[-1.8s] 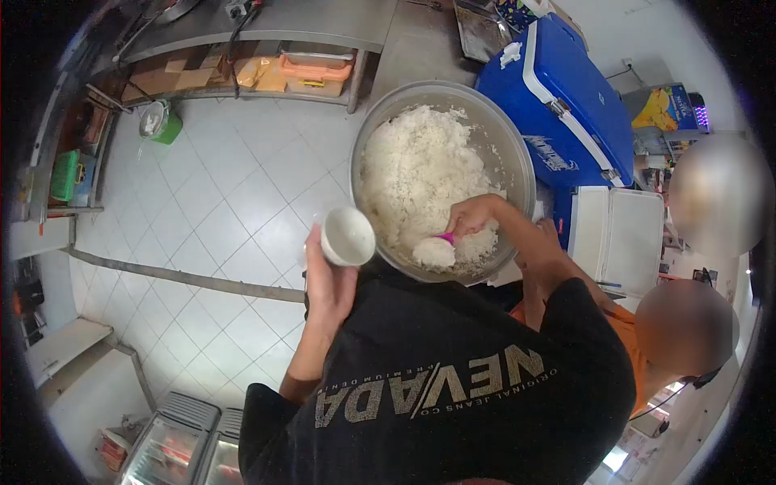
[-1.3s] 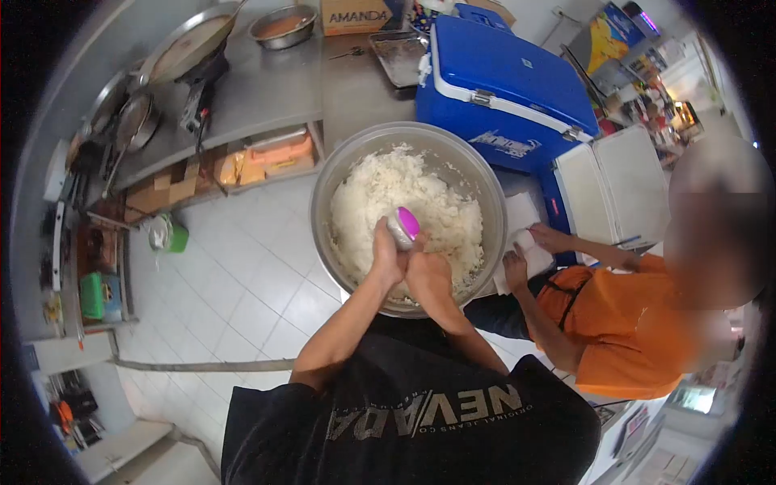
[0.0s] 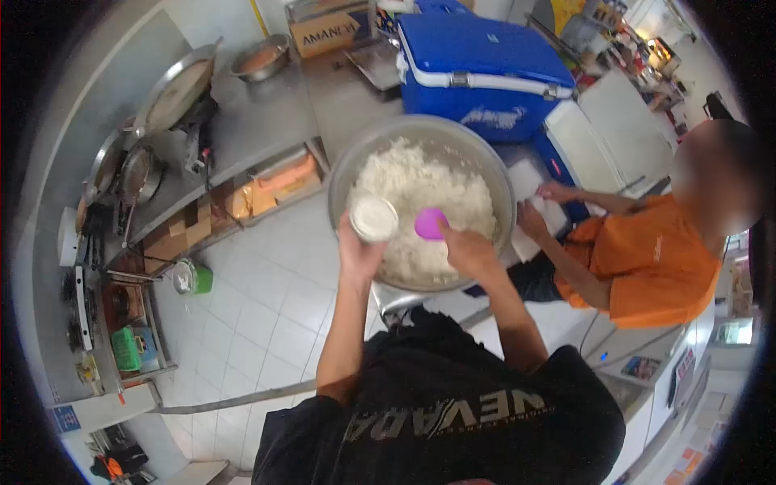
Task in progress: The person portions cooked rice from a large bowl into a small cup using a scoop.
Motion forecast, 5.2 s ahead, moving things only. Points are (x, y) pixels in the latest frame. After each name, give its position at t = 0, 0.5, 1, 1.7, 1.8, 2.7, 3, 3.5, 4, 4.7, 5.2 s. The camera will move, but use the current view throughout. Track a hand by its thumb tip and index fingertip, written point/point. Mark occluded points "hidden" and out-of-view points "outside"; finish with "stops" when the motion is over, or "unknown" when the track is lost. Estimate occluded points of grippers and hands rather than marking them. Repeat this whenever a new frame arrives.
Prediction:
small white cup: (373, 218) (390, 241) (539, 250) (546, 237) (544, 278) (350, 290) (349, 292) (355, 292) (371, 255) (407, 210) (411, 209)
purple plastic rice scoop: (432, 224) (454, 217) (533, 325) (543, 352) (543, 337) (418, 222) (424, 241) (432, 257) (441, 222) (442, 193) (426, 210)
left hand: (353, 203)/(366, 191) (369, 231)/(387, 219) (527, 235)/(537, 235) (549, 243)/(540, 219) (546, 289)/(537, 259) (322, 287)/(347, 274) (320, 291)/(343, 276) (325, 292)/(346, 277) (352, 251)/(365, 246) (388, 197)/(406, 191) (396, 197)/(413, 194)
right hand: (452, 235)/(441, 213) (466, 227)/(476, 225) (538, 337)/(533, 340) (545, 363)/(539, 366) (550, 351)/(543, 354) (427, 234)/(426, 226) (444, 245)/(437, 238) (444, 257)/(445, 255) (447, 224)/(447, 228) (464, 208)/(456, 204) (434, 232)/(428, 226)

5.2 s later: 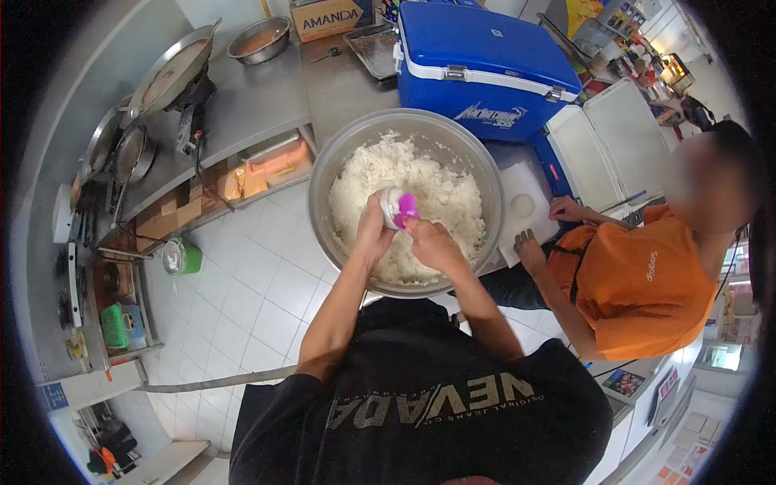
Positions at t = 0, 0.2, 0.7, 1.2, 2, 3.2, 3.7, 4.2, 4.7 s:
small white cup: (392, 207) (385, 205) (362, 208) (371, 205) (364, 217) (360, 216) (367, 218) (369, 227) (377, 235)
purple plastic rice scoop: (406, 210) (427, 204) (416, 219) (386, 201) (384, 217) (419, 222) (425, 228) (424, 229) (394, 228)
left hand: (376, 194)/(395, 191) (372, 189)/(390, 186) (341, 186)/(363, 177) (355, 187)/(376, 183) (349, 198)/(367, 194) (349, 211)/(360, 199) (347, 207)/(362, 195) (379, 231)/(379, 210) (358, 220)/(382, 213)
right hand: (413, 233)/(408, 226) (437, 223)/(429, 217) (424, 215)/(420, 224) (401, 212)/(397, 218) (399, 234)/(400, 234) (423, 247)/(426, 219) (423, 254)/(419, 239) (422, 270)/(422, 245) (406, 264)/(396, 238)

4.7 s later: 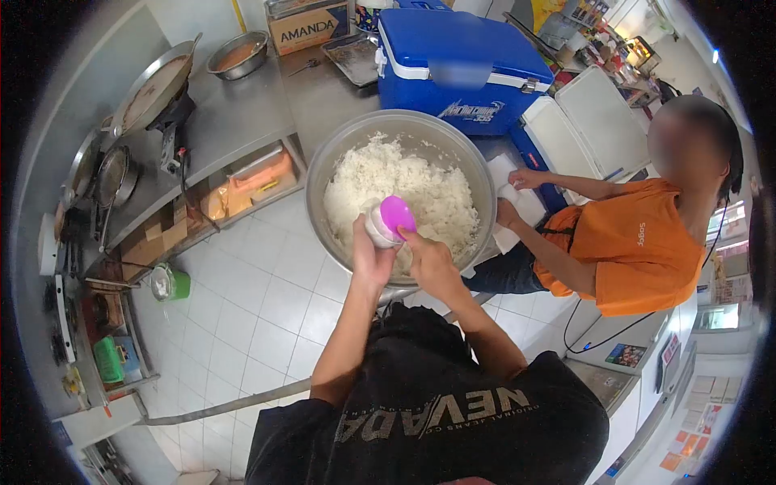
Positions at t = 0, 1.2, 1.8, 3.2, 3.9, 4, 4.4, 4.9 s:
small white cup: (382, 227) (515, 242) (529, 196) (328, 284) (335, 286) (337, 287) (336, 295) (336, 294)
purple plastic rice scoop: (399, 218) (525, 324) (537, 366) (398, 238) (444, 207) (441, 206) (444, 190) (396, 243)
left hand: (363, 213)/(385, 205) (505, 225)/(514, 229) (533, 201)/(528, 182) (299, 276)/(323, 266) (332, 280)/(322, 269) (327, 279)/(321, 271) (306, 288)/(324, 276) (307, 285)/(332, 274)
right hand: (414, 252)/(402, 227) (525, 335)/(522, 336) (537, 364)/(533, 366) (413, 250)/(409, 237) (455, 228)/(458, 221) (453, 225)/(454, 221) (455, 208)/(458, 207) (410, 252)/(404, 243)

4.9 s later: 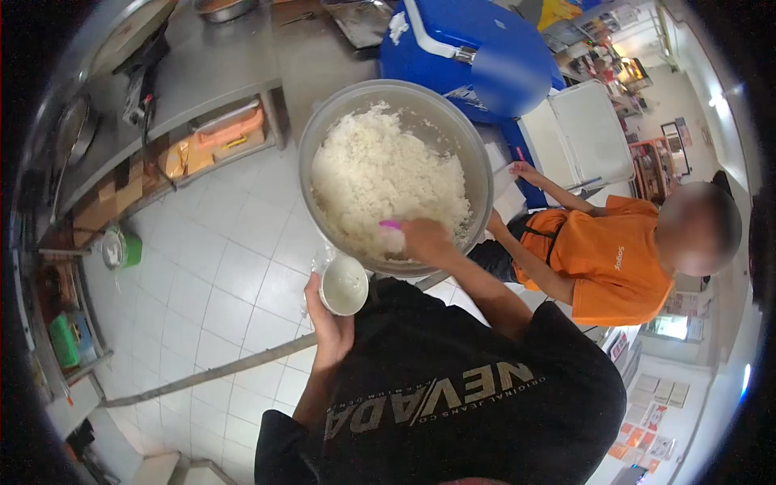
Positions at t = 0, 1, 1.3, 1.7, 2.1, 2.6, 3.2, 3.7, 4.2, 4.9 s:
small white cup: (343, 285) (339, 273) (336, 275) (335, 274) (332, 274) (354, 228) (394, 183) (356, 162) (357, 186) (399, 177)
purple plastic rice scoop: (393, 226) (405, 229) (411, 229) (399, 221) (404, 236) (429, 217) (401, 187) (383, 235) (432, 185) (428, 179)
left hand: (310, 275)/(336, 261) (305, 264)/(328, 253) (301, 268)/(325, 253) (298, 268)/(321, 251) (297, 269)/(318, 252) (327, 225)/(338, 214) (382, 164)/(400, 169) (334, 148)/(352, 140) (333, 173)/(353, 167) (380, 164)/(400, 158)
right hand: (408, 236)/(401, 226) (421, 229)/(417, 233) (422, 230)/(423, 233) (423, 230)/(413, 220) (420, 233)/(413, 236) (441, 216)/(439, 218) (422, 215)/(415, 188) (411, 233)/(398, 230) (446, 194)/(433, 187) (436, 208)/(436, 183)

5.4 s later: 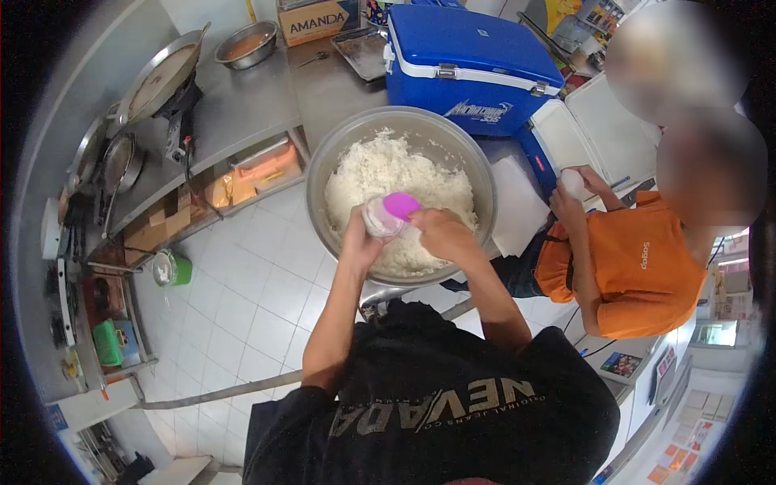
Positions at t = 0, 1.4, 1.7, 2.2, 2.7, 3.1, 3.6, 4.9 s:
small white cup: (382, 217) (513, 218) (363, 262) (310, 279) (302, 266) (310, 286) (314, 294) (387, 206)
purple plastic rice scoop: (404, 207) (506, 301) (450, 243) (382, 192) (383, 220) (403, 245) (392, 213) (410, 197)
left hand: (366, 200)/(386, 196) (501, 195)/(518, 200) (343, 237)/(365, 235) (281, 271)/(303, 260) (270, 259)/(294, 246) (283, 280)/(304, 267) (288, 289)/(309, 276) (371, 196)/(386, 192)
right hand: (422, 224)/(415, 212) (521, 312)/(517, 321) (468, 254)/(470, 266) (396, 199)/(381, 190) (410, 223)/(389, 221) (412, 244)/(405, 251) (413, 219)/(401, 212) (413, 207)/(409, 199)

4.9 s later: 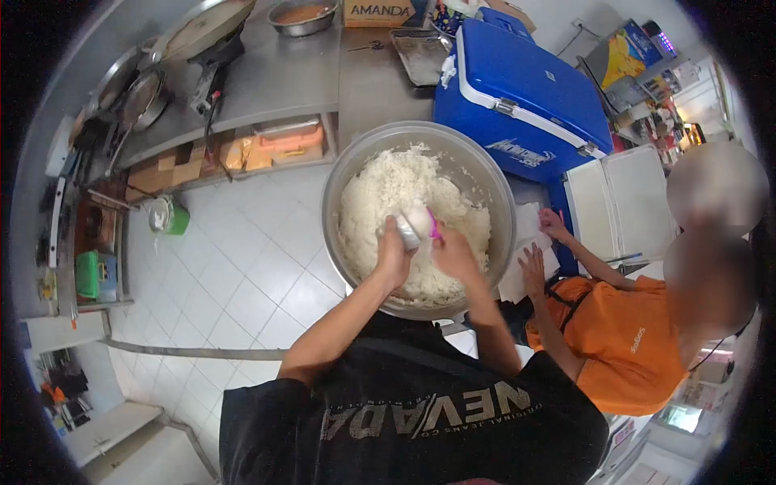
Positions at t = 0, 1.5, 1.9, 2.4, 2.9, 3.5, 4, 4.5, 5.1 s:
small white cup: (405, 230) (398, 227) (386, 226) (389, 225) (388, 221) (358, 240) (490, 325) (538, 248) (435, 315)
purple plastic rice scoop: (430, 226) (422, 236) (448, 247) (424, 222) (426, 225) (460, 217) (494, 356) (487, 423) (497, 339)
left hand: (392, 216)/(408, 214) (384, 206)/(406, 209) (369, 207)/(389, 206) (372, 207)/(394, 205) (373, 199)/(391, 196) (332, 226)/(357, 216) (477, 298)/(502, 311) (541, 255)/(541, 238) (413, 306)/(426, 293)
right hand: (431, 238)/(428, 227) (440, 268)/(434, 253) (456, 261)/(452, 254) (434, 243)/(428, 237) (439, 239)/(425, 241) (468, 248)/(471, 225) (488, 370)/(491, 368) (482, 426)/(479, 428) (510, 357)/(504, 348)

